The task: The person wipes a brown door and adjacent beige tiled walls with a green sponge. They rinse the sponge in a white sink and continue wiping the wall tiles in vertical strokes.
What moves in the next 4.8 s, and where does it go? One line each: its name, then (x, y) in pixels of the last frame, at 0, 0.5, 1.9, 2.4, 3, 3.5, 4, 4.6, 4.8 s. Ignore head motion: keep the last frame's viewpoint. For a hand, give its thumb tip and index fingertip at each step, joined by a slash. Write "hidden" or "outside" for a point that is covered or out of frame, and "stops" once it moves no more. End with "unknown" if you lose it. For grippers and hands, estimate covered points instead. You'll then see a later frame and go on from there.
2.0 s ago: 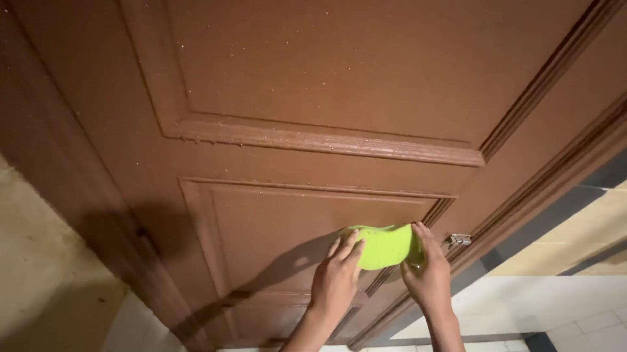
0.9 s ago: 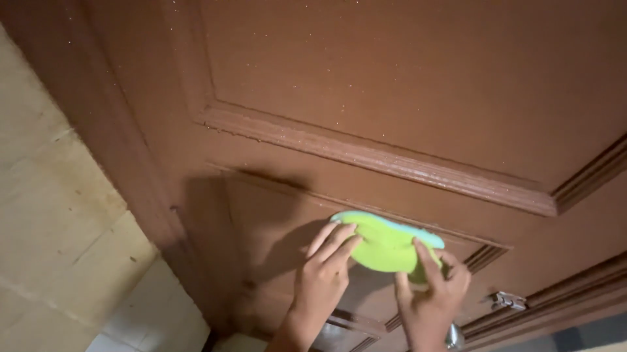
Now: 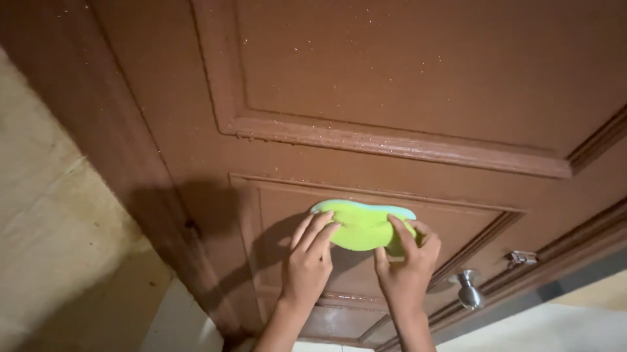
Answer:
green sponge: (363, 226) (337, 242) (299, 239) (283, 206) (261, 260) (175, 304) outside outside outside
left hand: (325, 239)/(334, 225) (305, 250)/(311, 239) (267, 255)/(269, 239) (239, 212)/(246, 199) (234, 281)/(232, 259) outside/(132, 326) outside outside unknown
right hand: (380, 247)/(393, 217) (355, 261)/(365, 233) (317, 263)/(316, 235) (304, 231)/(310, 197) (283, 278)/(278, 247) (209, 304)/(192, 272) outside/(119, 344) outside outside

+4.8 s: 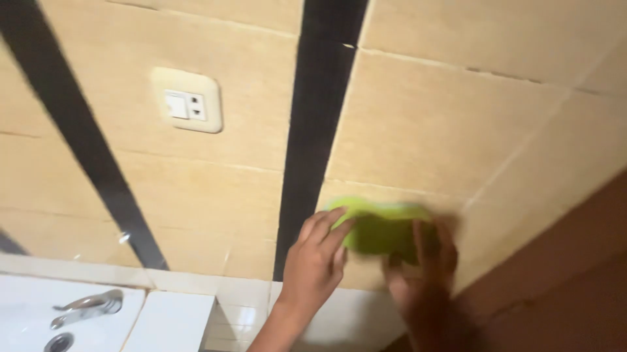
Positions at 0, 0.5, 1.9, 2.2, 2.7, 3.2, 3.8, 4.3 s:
green sponge: (380, 229) (328, 200) (306, 213) (300, 229) (308, 221) (334, 220) (348, 257) (378, 228)
left hand: (339, 247)/(351, 221) (294, 226)/(301, 199) (288, 227)/(285, 212) (284, 244)/(280, 229) (290, 236)/(290, 222) (315, 237)/(315, 220) (324, 271)/(333, 257) (361, 251)/(361, 227)
right hand: (392, 256)/(411, 224) (347, 227)/(349, 201) (325, 234)/(328, 211) (320, 249)/(321, 226) (328, 240)/(328, 218) (351, 240)/(357, 217) (364, 277)/(365, 256) (395, 244)/(399, 226)

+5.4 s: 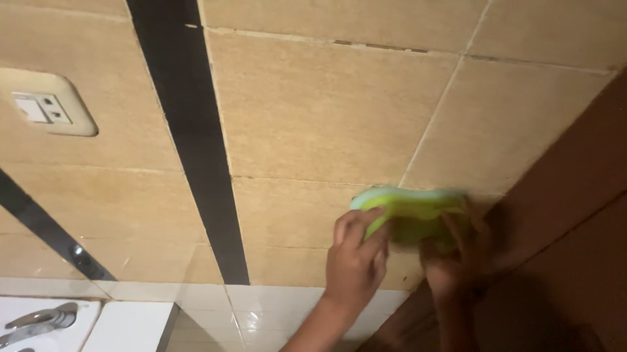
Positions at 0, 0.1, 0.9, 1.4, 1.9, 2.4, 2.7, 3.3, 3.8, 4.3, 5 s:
green sponge: (411, 215) (415, 215) (443, 224) (394, 268) (365, 256) (329, 279) (312, 270) (280, 281) (266, 281) (277, 274) (294, 291)
left hand: (378, 244)/(389, 224) (384, 245)/(396, 223) (409, 248)/(428, 232) (370, 287)/(383, 271) (340, 281)/(346, 262) (301, 295)/(309, 279) (283, 291)/(290, 274) (250, 299)/(255, 284) (241, 297)/(244, 284) (247, 291)/(251, 278) (268, 308)/(272, 295)
right hand: (425, 239)/(440, 219) (431, 247)/(447, 229) (433, 262)/(444, 247) (409, 278)/(418, 269) (385, 272)/(394, 257) (348, 291)/(351, 275) (332, 287)/(333, 268) (301, 298)/(301, 280) (284, 298)/(282, 280) (295, 291)/(293, 273) (312, 302)/(311, 287)

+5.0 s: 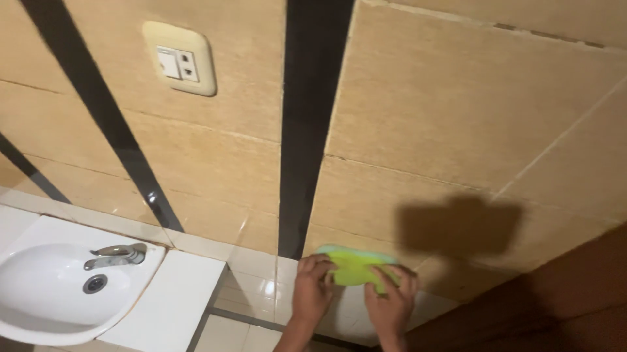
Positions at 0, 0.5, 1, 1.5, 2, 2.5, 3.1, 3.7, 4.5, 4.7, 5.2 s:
green sponge: (355, 267) (393, 270) (448, 269) (443, 281) (446, 281) (385, 296) (271, 330) outside outside (80, 347) (59, 321)
left hand: (327, 278)/(333, 267) (365, 279)/(374, 271) (414, 277)/(425, 270) (410, 291)/(424, 282) (416, 290)/(430, 281) (359, 311)/(368, 292) (247, 349)/(252, 328) outside outside outside/(64, 345) (51, 323)/(65, 311)
right hand: (372, 282)/(373, 267) (408, 288)/(412, 273) (458, 285)/(466, 273) (450, 297)/(457, 283) (453, 298)/(462, 282) (397, 316)/(401, 295) (296, 334)/(290, 310) outside outside/(119, 335) outside/(110, 326) (77, 327)/(90, 306)

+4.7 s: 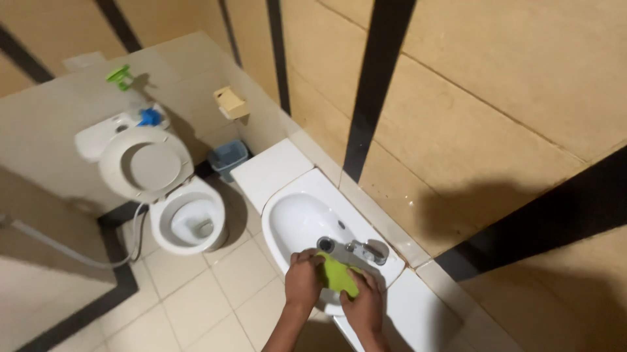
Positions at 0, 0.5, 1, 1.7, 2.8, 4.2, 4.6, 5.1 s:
green sponge: (336, 274) (307, 228) (307, 214) (323, 216) (320, 211) (322, 209) (322, 210) (308, 210)
chrome faucet handle: (372, 251) (372, 251) (372, 251) (372, 251) (371, 230) (338, 157) stops
left hand: (316, 273)/(322, 260) (296, 222)/(304, 219) (299, 209)/(304, 205) (321, 209)/(325, 206) (354, 214)/(365, 217) (305, 219)/(312, 214) (303, 220)/(307, 218) (304, 218)/(304, 219)
right hand: (344, 292)/(350, 269) (313, 240)/(324, 231) (320, 227)/(326, 220) (344, 228)/(351, 228) (364, 234)/(369, 221) (330, 231)/(336, 220) (327, 229)/(331, 230) (310, 218)/(317, 217)

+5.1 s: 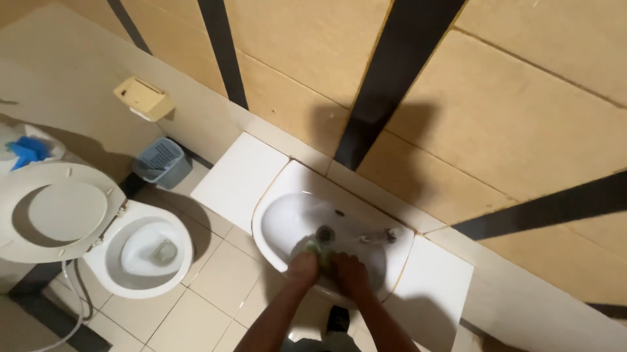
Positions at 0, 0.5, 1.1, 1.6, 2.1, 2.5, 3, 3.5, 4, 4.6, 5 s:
green sponge: (319, 255) (326, 242) (330, 261) (332, 266) (332, 256) (325, 236) (318, 245) (324, 256) (327, 254) (330, 253) (333, 261)
left hand: (313, 259)/(312, 259) (329, 247)/(316, 238) (319, 257)/(323, 256) (331, 261)/(326, 260) (327, 249)/(331, 244) (327, 256)/(328, 236) (320, 255)/(318, 253) (315, 260)/(321, 254) (334, 236)/(327, 239) (331, 239)/(331, 240) (337, 257)/(326, 243)
right hand: (331, 267)/(335, 260) (334, 261)/(332, 248) (322, 275)/(328, 249) (325, 275)/(325, 259) (338, 257)/(333, 245) (339, 257)/(336, 245) (384, 262)/(382, 250) (327, 246)/(329, 237) (323, 252)/(332, 231) (338, 233)/(336, 243) (337, 258)/(349, 247)

